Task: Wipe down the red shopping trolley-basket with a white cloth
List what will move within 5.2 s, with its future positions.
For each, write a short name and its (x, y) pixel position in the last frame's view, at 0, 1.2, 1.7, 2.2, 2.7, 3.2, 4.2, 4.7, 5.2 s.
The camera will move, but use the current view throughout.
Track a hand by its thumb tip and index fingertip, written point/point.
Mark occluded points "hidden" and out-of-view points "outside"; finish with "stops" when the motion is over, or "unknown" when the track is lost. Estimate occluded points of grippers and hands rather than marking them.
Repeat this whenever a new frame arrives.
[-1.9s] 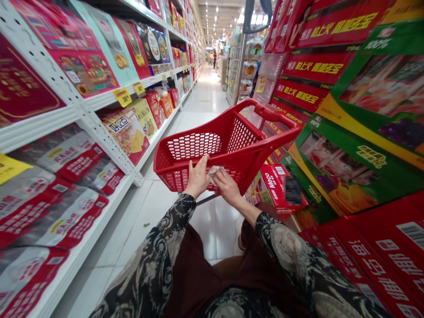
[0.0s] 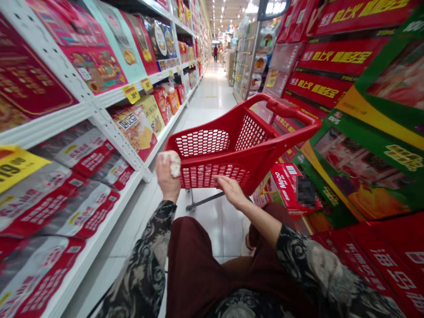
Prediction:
white cloth: (173, 163) (215, 175) (229, 181) (242, 178) (250, 158) (240, 153) (278, 147) (304, 124) (246, 148)
red shopping trolley-basket: (232, 152) (233, 148) (235, 149) (235, 145) (233, 144) (234, 144) (234, 144) (229, 147) (227, 146)
left hand: (176, 169)/(169, 158) (213, 182)/(218, 173) (226, 185)/(233, 178) (240, 182)/(247, 176) (246, 163)/(254, 157) (231, 160)/(242, 146) (272, 163)/(277, 140) (227, 159)/(226, 154) (226, 157)/(224, 158)
right hand: (217, 179)/(209, 177) (247, 173)/(242, 167) (254, 177)/(249, 170) (259, 175)/(254, 170) (268, 177)/(262, 173) (307, 201)/(302, 192) (270, 160)/(269, 146) (308, 132)/(304, 120) (247, 152)/(241, 145)

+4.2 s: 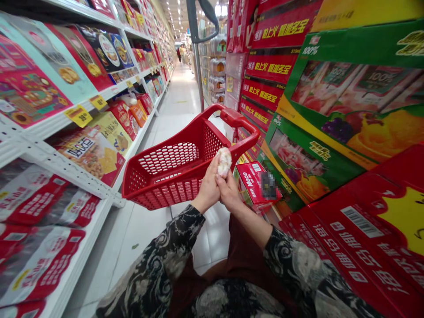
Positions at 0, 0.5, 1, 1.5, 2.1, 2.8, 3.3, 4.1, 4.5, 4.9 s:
white cloth: (224, 162) (247, 135) (204, 162) (202, 163) (201, 155) (198, 159) (197, 160) (210, 137) (201, 146) (204, 149)
red shopping trolley-basket: (185, 164) (189, 164) (186, 163) (183, 164) (177, 164) (178, 164) (173, 164) (169, 166) (167, 167) (171, 169)
left hand: (223, 177)/(221, 156) (189, 175)/(189, 170) (188, 173)/(188, 173) (182, 176)/(183, 172) (174, 179)/(178, 177) (174, 180)/(179, 175) (203, 163)/(200, 157) (186, 173)/(185, 164) (188, 177)/(188, 169) (190, 181)/(192, 171)
right hand: (216, 176)/(218, 162) (251, 142)/(247, 132) (205, 166)/(200, 160) (205, 162)/(199, 158) (200, 157)/(196, 154) (205, 160)/(198, 156) (200, 159)/(196, 160) (211, 146)/(206, 134) (203, 154)/(198, 149) (208, 159)/(201, 153)

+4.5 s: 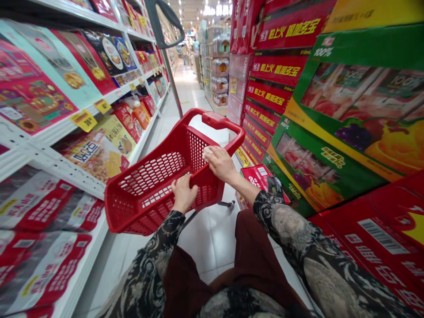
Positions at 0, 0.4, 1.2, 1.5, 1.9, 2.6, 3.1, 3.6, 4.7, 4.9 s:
white cloth: (208, 153) (211, 156) (221, 151) (204, 168) (218, 169) (213, 175) (196, 179) (142, 201) (180, 185) (197, 178)
red shopping trolley-basket: (174, 175) (178, 177) (184, 179) (186, 177) (191, 175) (195, 173) (195, 173) (198, 172) (193, 173) (193, 173)
left hand: (195, 185)/(195, 176) (197, 189)/(198, 178) (195, 193)/(199, 182) (197, 189)/(199, 174) (221, 174)/(220, 163) (210, 184)/(217, 178) (194, 190)/(200, 182) (146, 206)/(150, 197) (179, 194)/(185, 186) (194, 190)/(197, 179)
right hand: (210, 161)/(205, 156) (215, 167)/(208, 160) (222, 161)/(218, 152) (209, 178)/(206, 163) (226, 175)/(221, 154) (230, 174)/(222, 159) (217, 171)/(217, 167) (216, 170)/(217, 166) (216, 169)/(216, 163) (207, 176)/(205, 165)

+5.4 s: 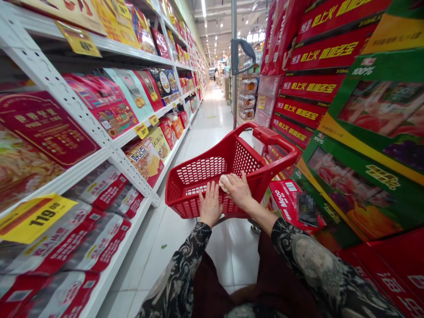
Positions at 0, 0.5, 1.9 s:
white cloth: (225, 183) (253, 170) (249, 167)
right hand: (228, 187)/(222, 179) (256, 177)/(251, 166) (258, 173)/(249, 162)

